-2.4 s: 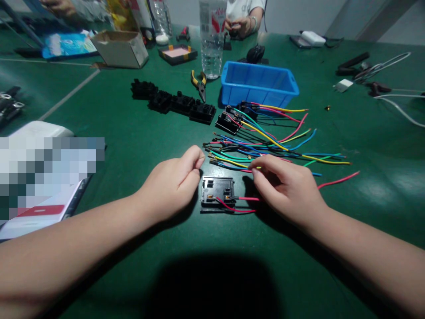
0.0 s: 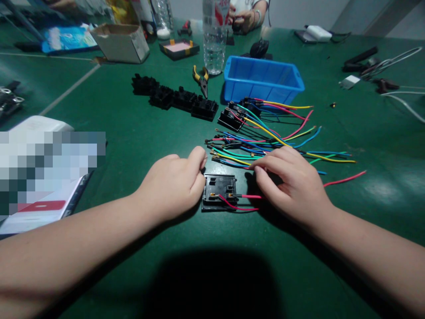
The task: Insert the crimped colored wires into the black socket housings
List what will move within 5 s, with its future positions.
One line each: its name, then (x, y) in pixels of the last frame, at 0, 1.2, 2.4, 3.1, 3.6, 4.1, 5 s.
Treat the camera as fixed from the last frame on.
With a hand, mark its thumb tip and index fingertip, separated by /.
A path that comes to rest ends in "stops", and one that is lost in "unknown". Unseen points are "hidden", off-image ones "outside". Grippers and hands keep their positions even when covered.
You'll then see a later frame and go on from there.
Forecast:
thin blue crimped wire: (234, 166) (237, 171) (236, 172) (235, 178) (235, 177) (235, 176) (231, 170)

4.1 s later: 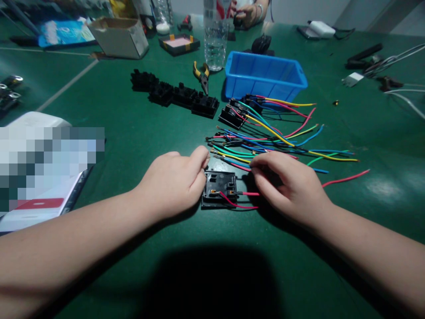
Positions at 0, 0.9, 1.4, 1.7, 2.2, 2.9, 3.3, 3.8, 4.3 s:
thin blue crimped wire: (236, 175) (232, 168) (230, 170) (227, 173) (225, 174) (226, 175) (230, 168) stops
right hand: (258, 173)/(250, 174) (257, 175)/(247, 173) (255, 177)/(246, 173) (250, 182)/(245, 177) (243, 193)/(241, 178) (243, 193)/(243, 184) (247, 186)/(243, 177) stops

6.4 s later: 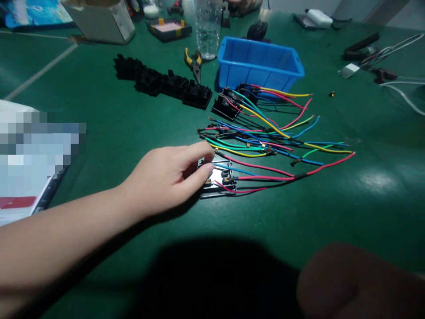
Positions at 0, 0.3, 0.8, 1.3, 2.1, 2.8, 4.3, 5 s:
thin blue crimped wire: (226, 168) (228, 169) (227, 168) (232, 172) (229, 171) (230, 160) (228, 164) (227, 162)

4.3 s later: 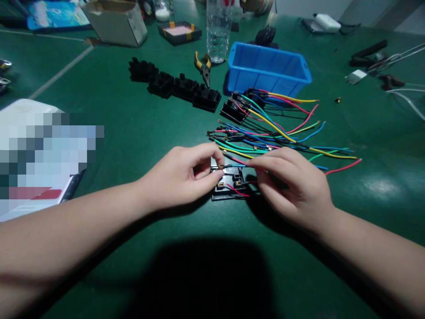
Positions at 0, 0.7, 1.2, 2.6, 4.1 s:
black socket housing with red wires: (228, 182) (226, 179) (225, 177) (216, 178) (216, 180)
right hand: (260, 175)/(245, 169) (259, 177)/(244, 169) (260, 176)/(244, 169) (258, 176)/(245, 170) (254, 180)/(248, 177)

